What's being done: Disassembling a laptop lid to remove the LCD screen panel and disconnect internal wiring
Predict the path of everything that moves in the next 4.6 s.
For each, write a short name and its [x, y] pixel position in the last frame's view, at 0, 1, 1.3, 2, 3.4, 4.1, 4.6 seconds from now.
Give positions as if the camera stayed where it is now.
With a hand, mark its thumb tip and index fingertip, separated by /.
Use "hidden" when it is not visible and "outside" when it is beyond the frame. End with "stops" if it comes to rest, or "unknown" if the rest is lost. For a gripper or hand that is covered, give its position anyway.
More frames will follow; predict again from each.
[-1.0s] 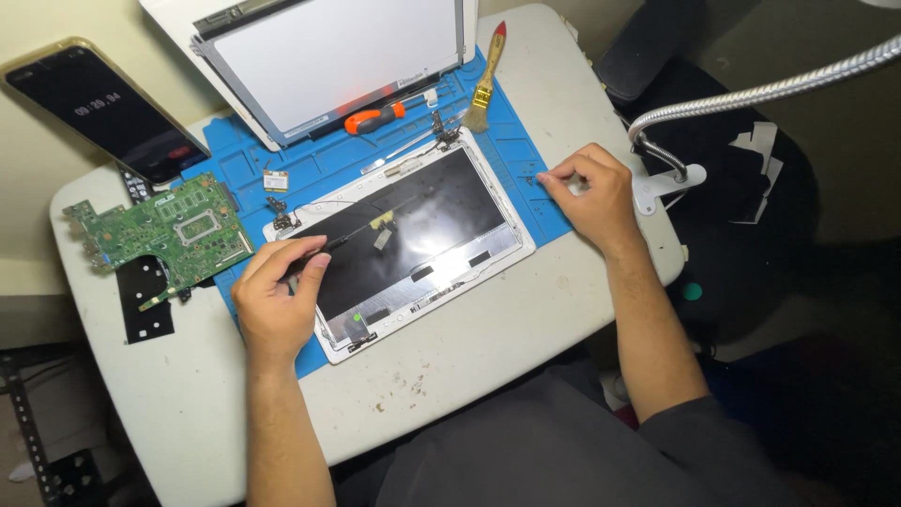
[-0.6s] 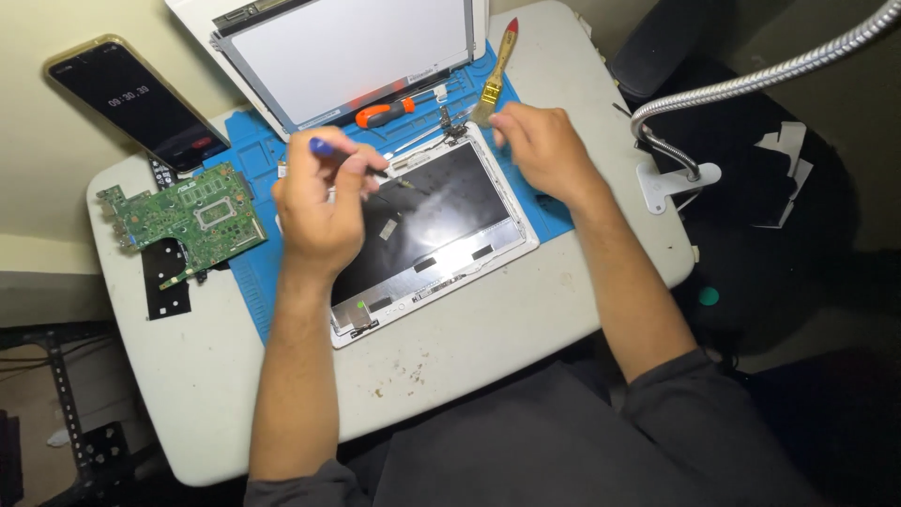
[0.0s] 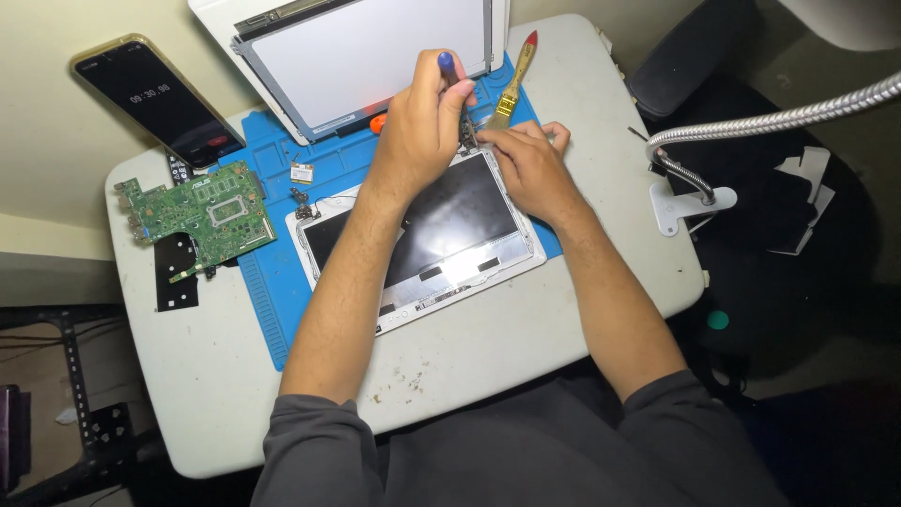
black precision screwdriver with blue cap: [459, 97] [474, 95] [473, 90] [482, 94] [474, 87] stops
left hand: [457, 84]/[460, 85] [479, 82]/[483, 85] [476, 83]/[485, 22] [471, 98]/[503, 64] [489, 87]/[496, 43] [478, 95]/[493, 35] [478, 102]/[495, 40]

